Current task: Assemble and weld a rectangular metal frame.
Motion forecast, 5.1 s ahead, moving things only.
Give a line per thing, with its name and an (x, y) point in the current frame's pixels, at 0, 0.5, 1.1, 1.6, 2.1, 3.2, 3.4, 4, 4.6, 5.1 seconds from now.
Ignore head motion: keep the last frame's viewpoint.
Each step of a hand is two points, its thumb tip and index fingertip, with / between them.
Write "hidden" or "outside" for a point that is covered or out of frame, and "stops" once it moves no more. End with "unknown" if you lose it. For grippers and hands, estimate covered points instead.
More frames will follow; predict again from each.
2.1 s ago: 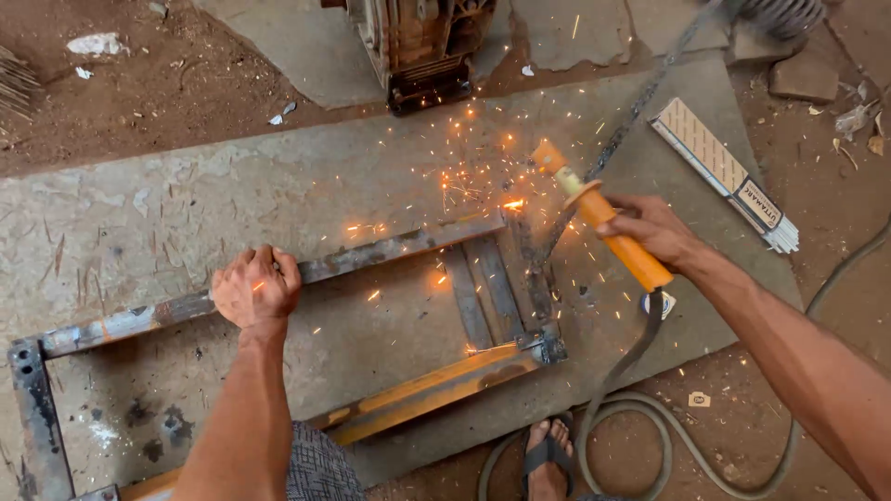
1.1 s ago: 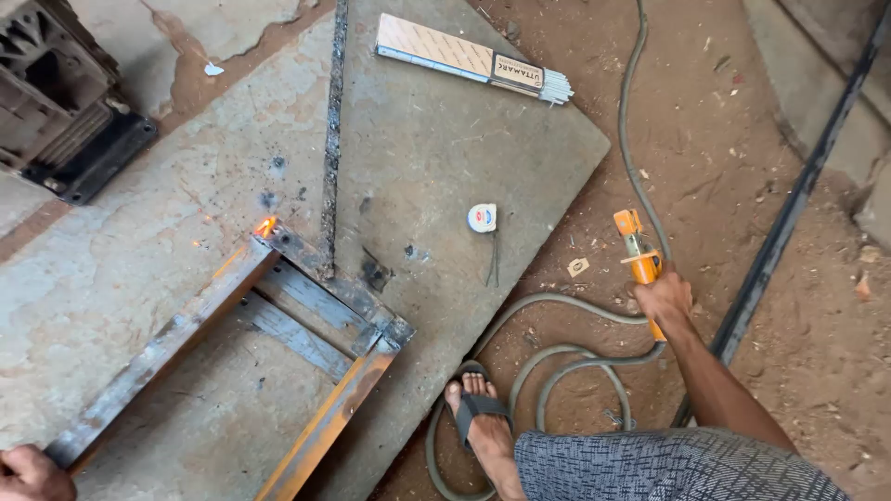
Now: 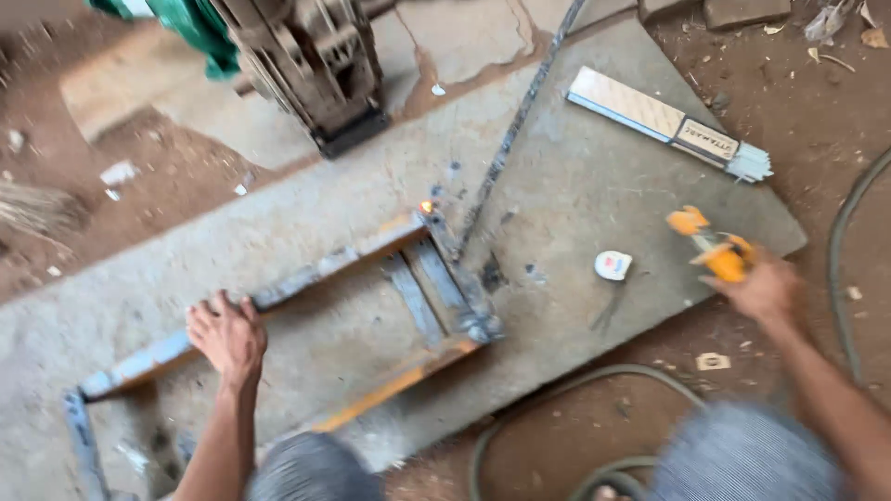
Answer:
orange electrode holder: (718, 256) (700, 273) (700, 273) (700, 273) (700, 273) (700, 273) (700, 273) (706, 264) (683, 165) (621, 322)
thin gray welding rod: hidden hidden hidden hidden hidden hidden (598, 429) outside (449, 431) (439, 442)
right hand: (705, 281)/(755, 246) (750, 223)/(769, 208) (755, 212)/(758, 215) (756, 219)/(770, 208) (748, 202)/(752, 198) unknown

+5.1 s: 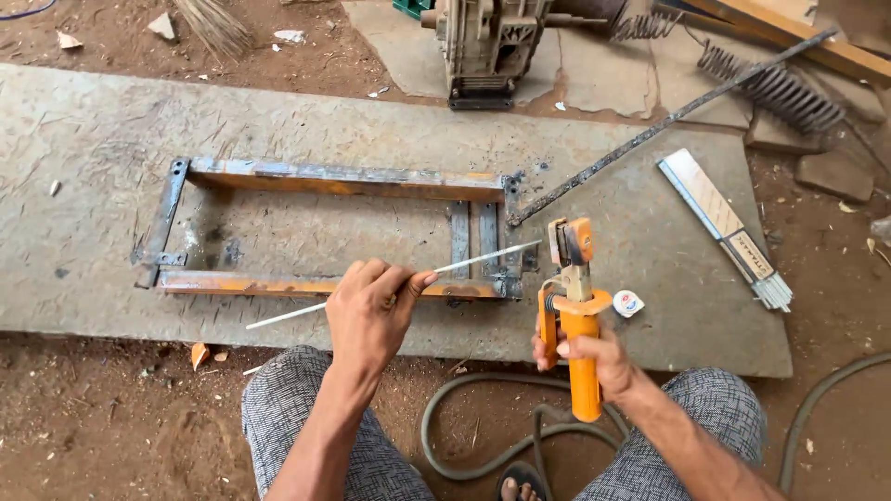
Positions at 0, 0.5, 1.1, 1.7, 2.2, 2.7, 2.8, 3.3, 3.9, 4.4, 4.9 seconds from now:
orange electrode holder: (581, 320) (565, 322) (541, 319) (362, 335) (284, 323) (285, 339) (287, 339) (287, 334) (292, 342) (286, 357) (281, 360)
thin gray welding rod: (394, 284) (370, 295) (362, 303) (208, 312) (135, 273) (152, 288) (154, 285) (151, 289) (167, 292) (162, 297) (161, 304)
left hand: (432, 276)/(410, 280) (427, 286)/(404, 286) (388, 306)/(381, 281) outside outside (14, 255)/(19, 253) (3, 276)/(6, 277) outside (9, 290)/(2, 294) (15, 289)/(12, 293) (19, 289)/(12, 293)
right hand: (567, 347)/(542, 320) (553, 357)/(527, 335) (521, 352)/(510, 322) (331, 367)/(348, 300) (239, 339)/(258, 279) (247, 357)/(265, 299) (249, 357)/(265, 299) (249, 355)/(269, 297) (259, 359)/(281, 304) (257, 378)/(270, 319) (247, 380)/(265, 319)

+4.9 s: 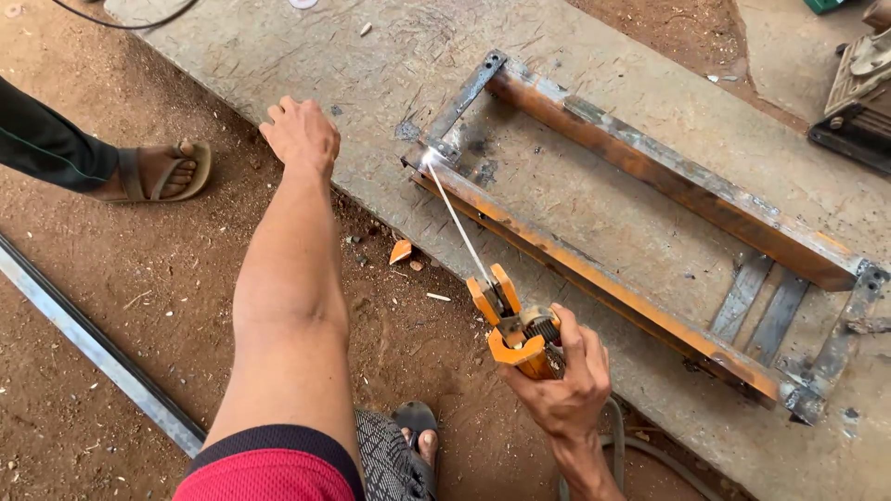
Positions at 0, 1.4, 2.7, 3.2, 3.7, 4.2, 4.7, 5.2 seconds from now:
orange electrode holder: (519, 345) (513, 339) (517, 333) (521, 331) (523, 328) (520, 328) (519, 324) (590, 261)
thin gray welding rod: (459, 225) (457, 225) (457, 220) (456, 213) (461, 216) (457, 215) (456, 214) (549, 108)
right hand: (497, 357)/(557, 309) (495, 354)/(548, 304) (498, 344)/(547, 299) (497, 341)/(551, 294) (497, 339)/(551, 293) (498, 339)/(551, 292) (497, 337)/(548, 291) (555, 265)/(626, 236)

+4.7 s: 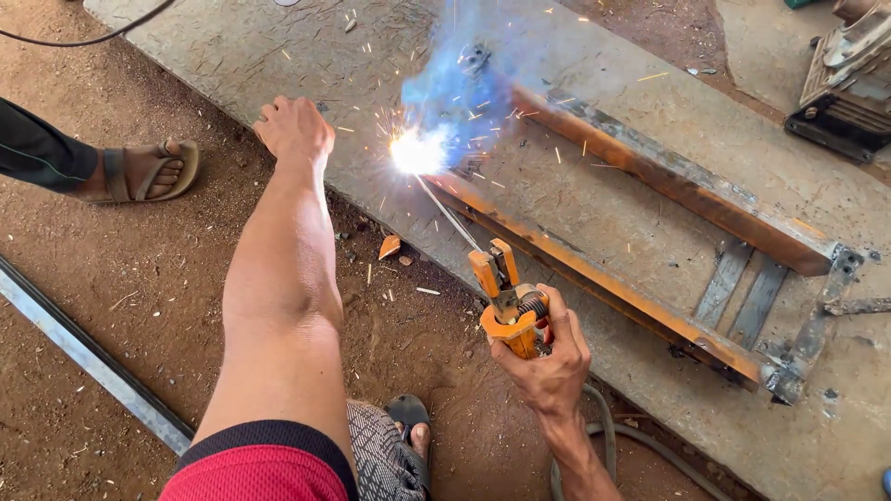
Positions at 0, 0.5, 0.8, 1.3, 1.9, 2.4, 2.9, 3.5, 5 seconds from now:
orange electrode holder: (511, 321) (582, 257) (561, 209) (555, 188) (554, 188) (537, 200) stops
thin gray welding rod: (447, 212) (540, 104) (527, 87) (525, 76) (529, 80) (520, 90) stops
left hand: (316, 125)/(300, 115) (311, 132)/(302, 122) (311, 134)/(303, 132) (314, 138)/(304, 131) (309, 133)/(301, 137) (314, 132)/(304, 126) stops
right hand: (490, 334)/(540, 287) (547, 262)/(616, 233) (535, 208)/(595, 187) (529, 187)/(587, 165) (527, 189)/(580, 169) (511, 202)/(568, 181) stops

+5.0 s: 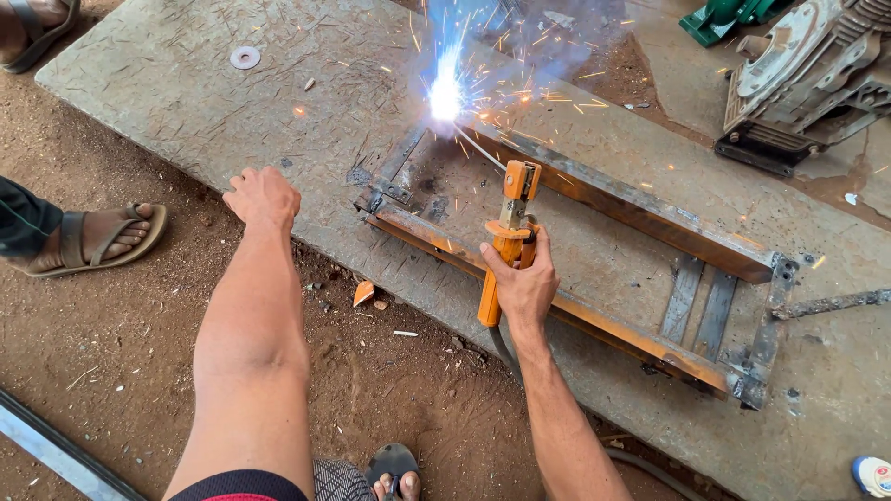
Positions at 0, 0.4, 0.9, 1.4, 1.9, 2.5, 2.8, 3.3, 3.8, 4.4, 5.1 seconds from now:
orange electrode holder: (507, 242) (508, 243) (808, 231) (787, 229) (610, 140) (607, 145) (612, 95) (597, 70) (598, 80) (588, 82) (614, 130)
thin gray welding rod: (477, 146) (482, 150) (775, 75) (710, 110) (527, 78) (515, 87) (506, 64) (497, 32) (495, 49) (494, 47) (521, 78)
left hand: (283, 190)/(269, 184) (279, 187)/(268, 180) (394, 182)/(390, 183) (549, 298)/(528, 283) stops
right hand: (482, 251)/(529, 224) (484, 247)/(532, 225) (762, 239)/(828, 202) (759, 231)/(771, 215) (600, 139)/(606, 134) (597, 140)/(601, 135) (596, 98)/(609, 87) (566, 91)/(601, 43) (574, 97)/(602, 59) (570, 97)/(597, 55) (605, 127)/(605, 139)

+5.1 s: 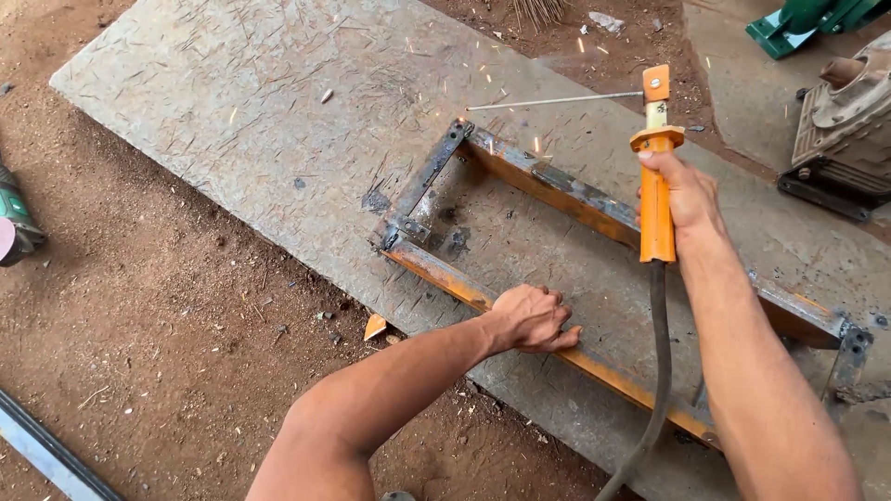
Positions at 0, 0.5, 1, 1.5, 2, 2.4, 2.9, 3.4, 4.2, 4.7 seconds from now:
thin gray welding rod: (555, 100) (543, 102) (553, 112) (553, 116) (553, 117) (552, 117) (551, 122) (553, 123) stops
right hand: (647, 157)/(647, 168) (632, 163)/(633, 172) (636, 165)/(638, 182) stops

